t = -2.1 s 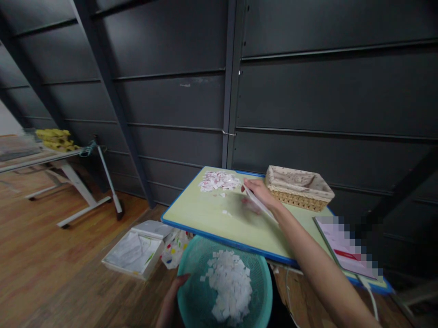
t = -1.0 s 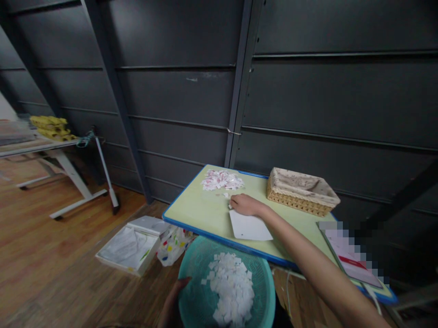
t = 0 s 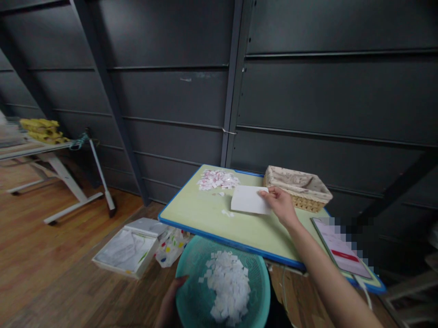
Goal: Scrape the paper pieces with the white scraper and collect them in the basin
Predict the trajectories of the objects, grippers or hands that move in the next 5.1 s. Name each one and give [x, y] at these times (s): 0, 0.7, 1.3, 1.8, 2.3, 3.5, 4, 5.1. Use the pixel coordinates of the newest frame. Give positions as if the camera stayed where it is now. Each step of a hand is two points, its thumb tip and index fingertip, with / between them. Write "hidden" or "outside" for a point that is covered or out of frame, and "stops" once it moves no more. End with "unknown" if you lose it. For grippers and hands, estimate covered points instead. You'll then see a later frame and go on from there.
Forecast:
white plastic scraper: [249, 200] [243, 206] [249, 218] [245, 223] [247, 222] [237, 197] [241, 201] [241, 201]
teal plastic basin: [222, 284] [221, 283] [221, 285] [219, 284] hidden [224, 285] [211, 284] [209, 282]
left hand: [194, 275]/[194, 274] [190, 272]/[194, 268] [191, 276]/[196, 267] [192, 275]/[193, 264] unknown
right hand: [261, 191]/[265, 197] [256, 200]/[261, 207] [263, 213]/[270, 221] [260, 223]/[265, 232] [265, 223]/[271, 233] [249, 191]/[253, 198] [254, 192]/[253, 194] [249, 190]/[250, 193]

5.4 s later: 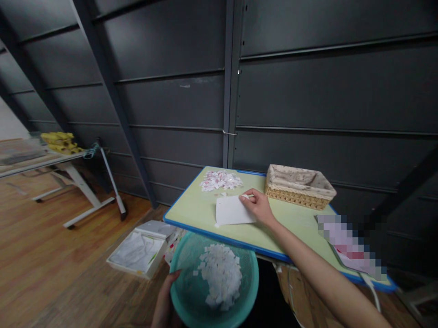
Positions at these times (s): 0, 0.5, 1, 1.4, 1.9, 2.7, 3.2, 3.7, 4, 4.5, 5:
white plastic scraper: [234, 210] [239, 191] [235, 186] [234, 193] [236, 192] [236, 197] [238, 197] [235, 197] [234, 197] [234, 197] [230, 202]
right hand: [240, 198]/[243, 200] [248, 182]/[249, 184] [243, 178]/[245, 180] [242, 182]/[243, 183] [244, 180]/[244, 182] [242, 183]/[243, 184] [243, 183]/[244, 184] [241, 184]/[242, 185] [239, 185]/[241, 186] [239, 185]/[241, 185] [235, 187]/[237, 187]

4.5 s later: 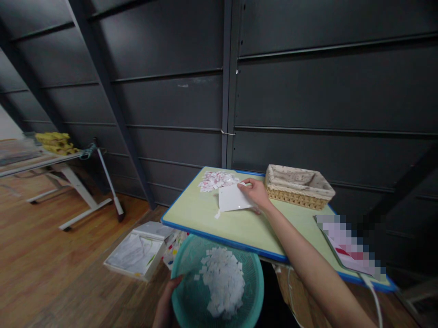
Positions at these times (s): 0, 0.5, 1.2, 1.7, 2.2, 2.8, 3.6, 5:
white plastic scraper: [233, 198] [229, 202] [230, 202] [228, 205] [224, 215] [234, 196] stops
right hand: [239, 186]/[240, 186] [234, 187]/[236, 188] [233, 189]/[236, 189] [231, 191]/[235, 192] [229, 196]/[232, 195] [241, 183]/[242, 185] stops

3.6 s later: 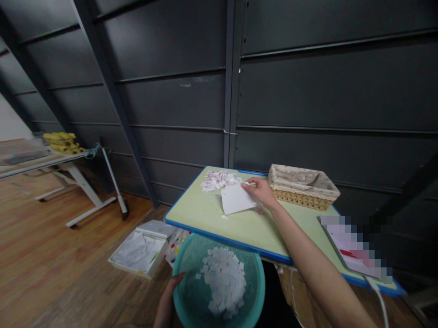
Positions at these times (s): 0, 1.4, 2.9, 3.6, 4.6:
white plastic scraper: [237, 200] [235, 198] [235, 205] [230, 214] [229, 210]
right hand: [242, 185]/[244, 186] [241, 185]/[243, 186] [239, 189]/[241, 190] [232, 197]/[235, 196] [231, 194]/[235, 194]

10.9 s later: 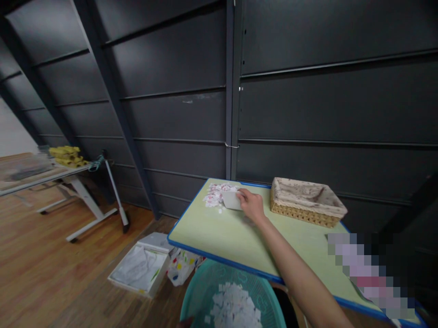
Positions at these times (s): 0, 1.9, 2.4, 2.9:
white plastic scraper: [231, 200] [237, 205] [232, 204] [234, 209]

